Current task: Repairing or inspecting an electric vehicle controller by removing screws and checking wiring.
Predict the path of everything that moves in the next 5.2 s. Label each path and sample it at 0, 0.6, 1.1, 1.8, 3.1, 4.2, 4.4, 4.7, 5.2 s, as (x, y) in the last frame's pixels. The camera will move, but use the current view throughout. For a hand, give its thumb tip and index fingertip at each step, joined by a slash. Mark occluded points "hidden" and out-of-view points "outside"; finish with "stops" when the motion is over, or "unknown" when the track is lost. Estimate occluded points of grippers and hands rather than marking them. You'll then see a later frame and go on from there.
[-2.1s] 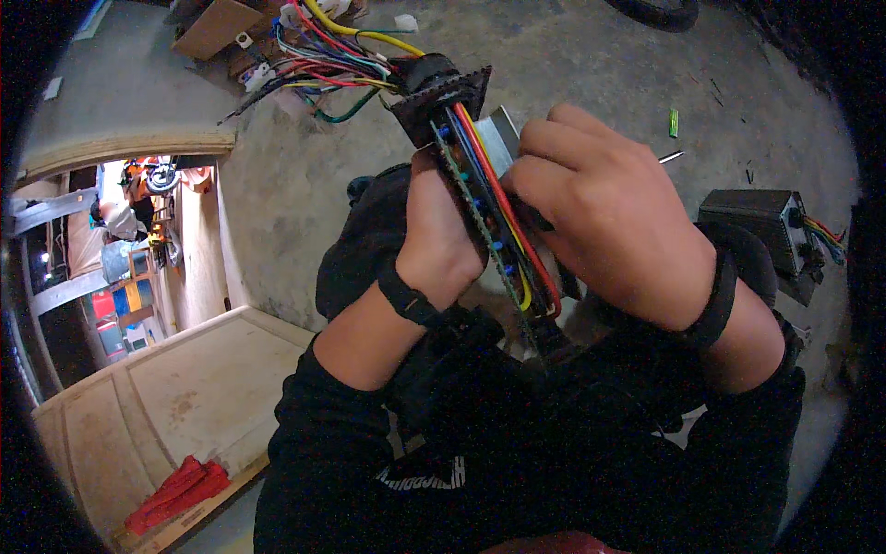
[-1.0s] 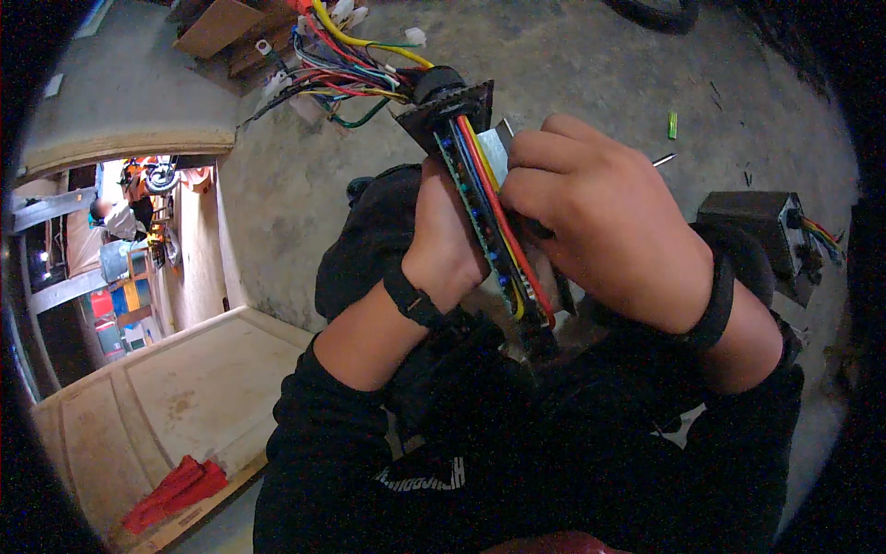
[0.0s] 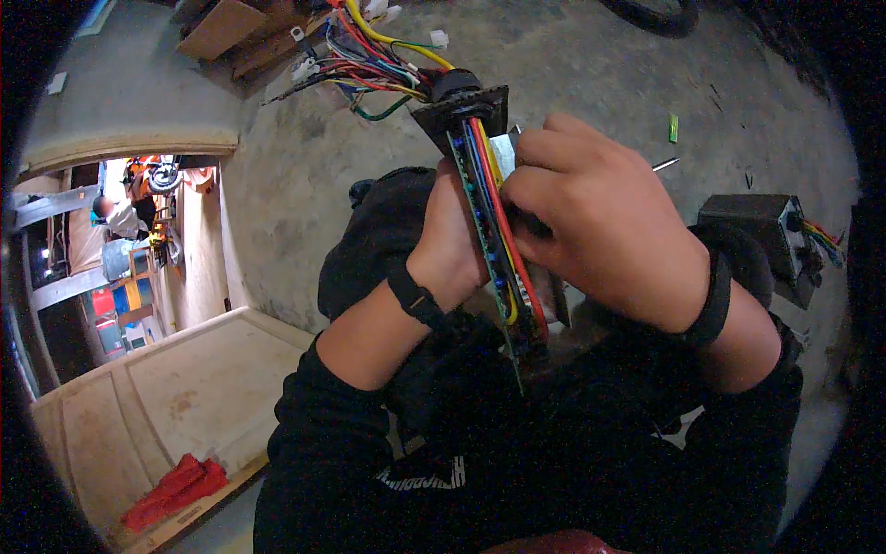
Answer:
controller circuit board with heat sink and colored wires: (491, 215) (488, 214) (482, 213) (492, 212) (488, 209) (523, 203) stops
green-handled screwdriver: (660, 166) (658, 156) (650, 41) (577, 129) (578, 123) (561, 166) (567, 176) (552, 175) (538, 181)
left hand: (479, 136)/(523, 143) (479, 139)/(521, 148) (462, 171)/(508, 177) (506, 126)/(559, 139) (496, 125)/(555, 124) (483, 135)/(528, 155) stops
right hand: (531, 227)/(535, 206) (531, 219)/(527, 196) (696, 2)/outside (560, 127)/(570, 48) (542, 141)/(546, 13) (637, 166)/(632, 8) (585, 186)/(614, 27) (600, 197)/(629, 47) (613, 208)/(595, 75)

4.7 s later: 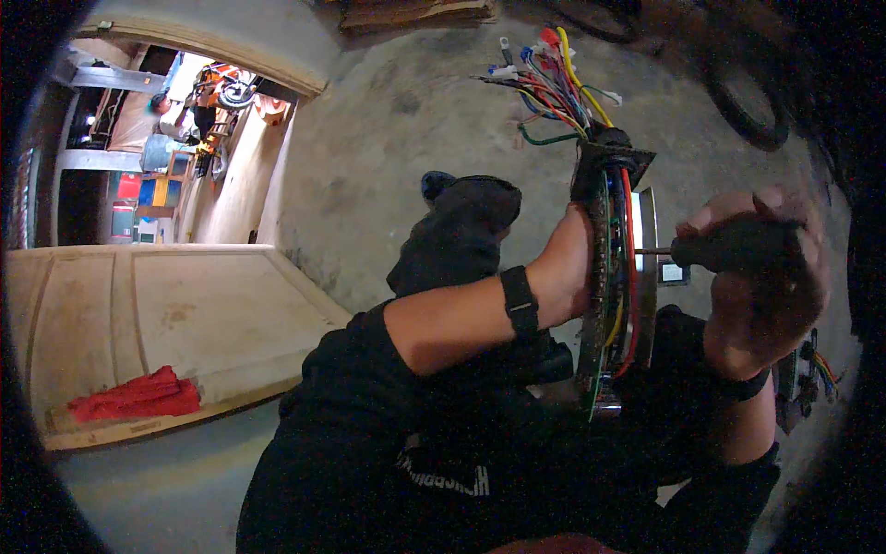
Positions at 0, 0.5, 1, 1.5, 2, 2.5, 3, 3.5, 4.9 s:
green-handled screwdriver: (702, 249) (696, 250) (705, 255) (707, 270) (702, 271) (701, 276) (701, 270) (704, 259) (692, 271)
left hand: (604, 184)/(636, 214) (600, 182)/(632, 215) (606, 186)/(635, 221) (606, 181)/(638, 224) (613, 182)/(642, 224) (614, 169)/(653, 206) (622, 189)/(645, 226) (628, 199)/(661, 221) (642, 215)/(668, 222)
right hand: (729, 278)/(779, 188) (734, 289)/(761, 200) (744, 288)/(776, 191) (747, 308)/(775, 222) (755, 319)/(778, 242) (727, 322)/(764, 264) (694, 297)/(779, 265) (745, 285)/(788, 217) (705, 297)/(771, 255)

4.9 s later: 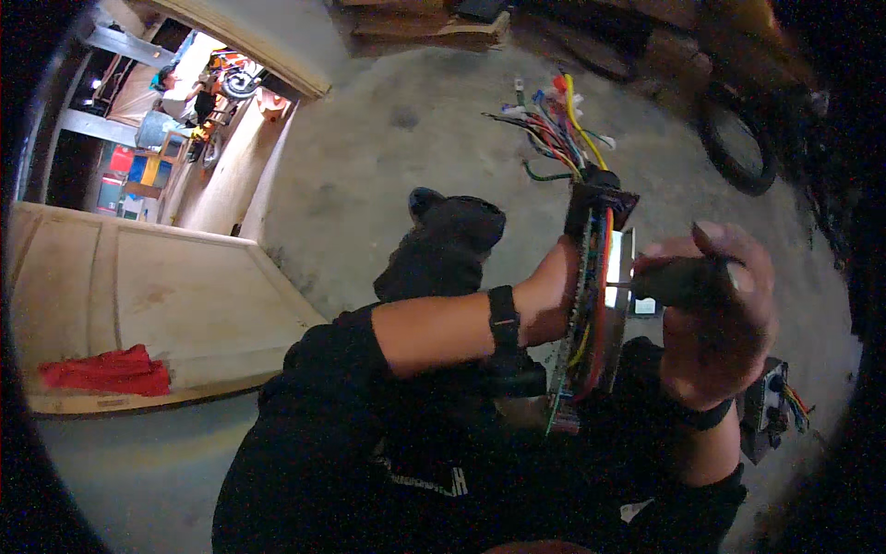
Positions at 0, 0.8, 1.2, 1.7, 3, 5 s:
green-handled screwdriver: (660, 284) (664, 281) (664, 278) (660, 287) (680, 294) (666, 292)
left hand: (620, 243)/(644, 251) (624, 243)/(642, 237) (617, 243)/(639, 250) (606, 230)/(631, 258) (598, 219)/(620, 257) (593, 230)/(617, 262)
right hand: (672, 310)/(731, 269) (666, 325)/(705, 273) (718, 268)/(723, 192) (657, 295)/(734, 240) (674, 301)/(760, 277) (658, 307)/(744, 252)

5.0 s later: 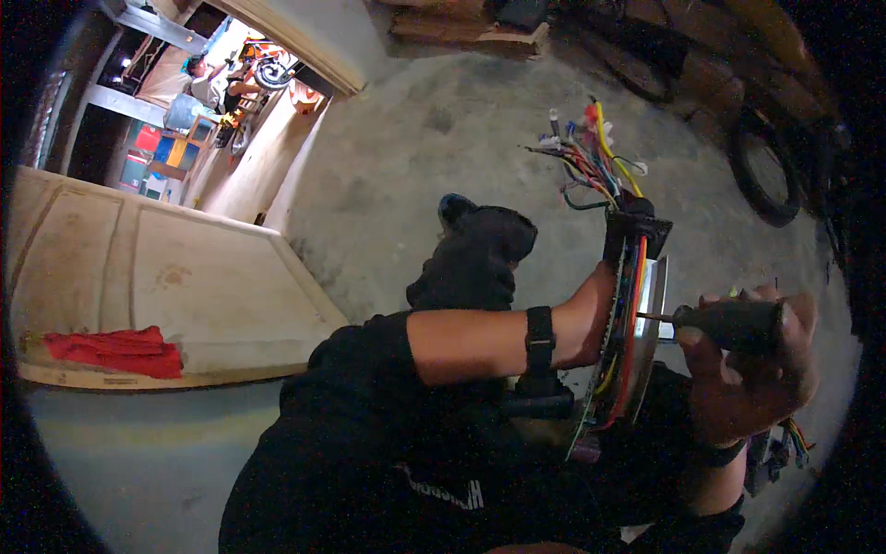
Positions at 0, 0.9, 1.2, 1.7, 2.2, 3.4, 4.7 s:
controller circuit board with heat sink and colored wires: (627, 307) (631, 313) (633, 310) (635, 303) (630, 303) (612, 328) (560, 275)
green-handled screwdriver: (700, 323) (693, 325) (697, 333) (701, 323) (697, 330) (714, 276) (725, 241)
left hand: (626, 253)/(647, 286) (632, 243)/(662, 289) (628, 243)/(653, 289) (634, 237)/(662, 280) (661, 271)/(673, 282) (644, 271)/(663, 298) (591, 236)/(604, 271)
right hand: (689, 336)/(775, 290) (676, 353)/(755, 311) (675, 328)/(761, 302) (778, 347)/(747, 265) (691, 368)/(735, 290) (671, 296)/(718, 249) (711, 259)/(737, 199)

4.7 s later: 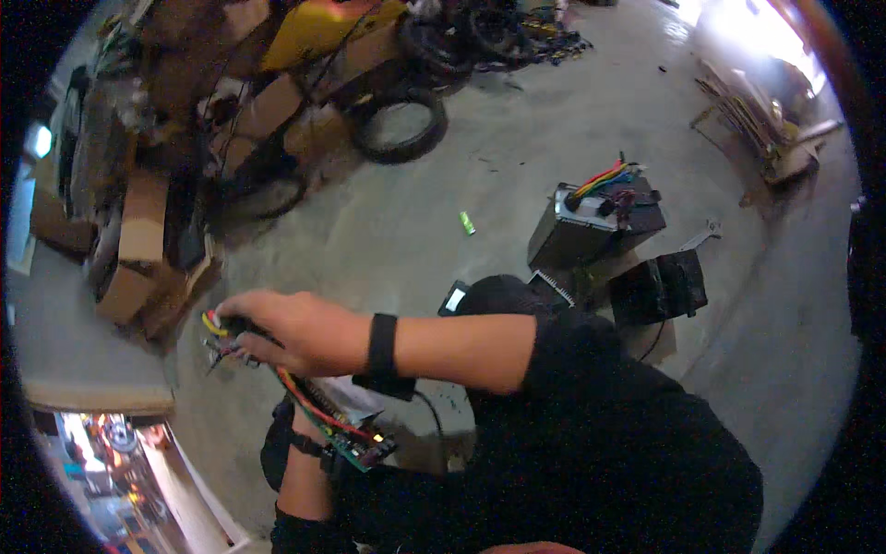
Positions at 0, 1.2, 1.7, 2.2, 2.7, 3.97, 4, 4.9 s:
controller circuit board with heat sink and colored wires: (312, 395) (242, 372) (260, 357) stops
green-handled screwdriver: (246, 330) hidden (261, 406) (276, 381) (256, 325) (285, 380) (285, 380) (292, 379)
left hand: (296, 360)/(328, 360) (239, 358)/(263, 351) (222, 351)/(243, 341) (223, 356)/(240, 358) (234, 350)/(251, 337) (233, 354)/(246, 333) (233, 353)/(245, 333) (231, 361)/(240, 335)
right hand: (247, 349)/(230, 309) (270, 420)/(236, 405) (307, 425)/(286, 406) (301, 394)/(302, 375) (267, 338)/(269, 318) (293, 390)/(292, 369) (293, 390)/(291, 369) (313, 385)/(291, 368)

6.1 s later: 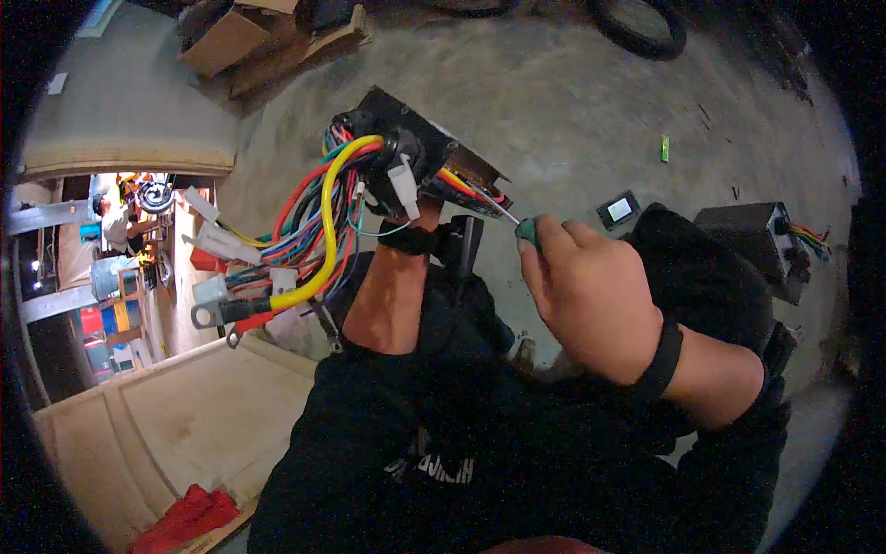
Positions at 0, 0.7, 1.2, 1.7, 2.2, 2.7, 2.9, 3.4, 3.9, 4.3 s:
controller circuit board with heat sink and colored wires: (413, 161) (406, 171) (401, 170) (405, 174) (413, 171) (425, 171) (427, 170) (422, 183) (419, 170) (426, 163)
green-handled screwdriver: (526, 230) (535, 223) (512, 221) (520, 235) (532, 231) (531, 231) (535, 236) (553, 269) (543, 236) (538, 232)
left hand: (368, 145)/(406, 120) (355, 158)/(395, 130) (347, 160)/(386, 133) (375, 172)/(402, 140) (372, 167)/(415, 129) (379, 151)/(424, 137) (389, 166)/(419, 151) (385, 169)/(417, 149) (430, 155)/(424, 143) (376, 150)/(406, 136)
right hand: (531, 251)/(545, 236) (537, 238)/(546, 220) (547, 260)/(536, 210) (524, 253)/(531, 279) (530, 247)/(545, 240) (552, 260)/(549, 225) (539, 253)/(546, 240) (538, 249)/(524, 272) (545, 247)/(550, 226) (561, 258)/(551, 216)

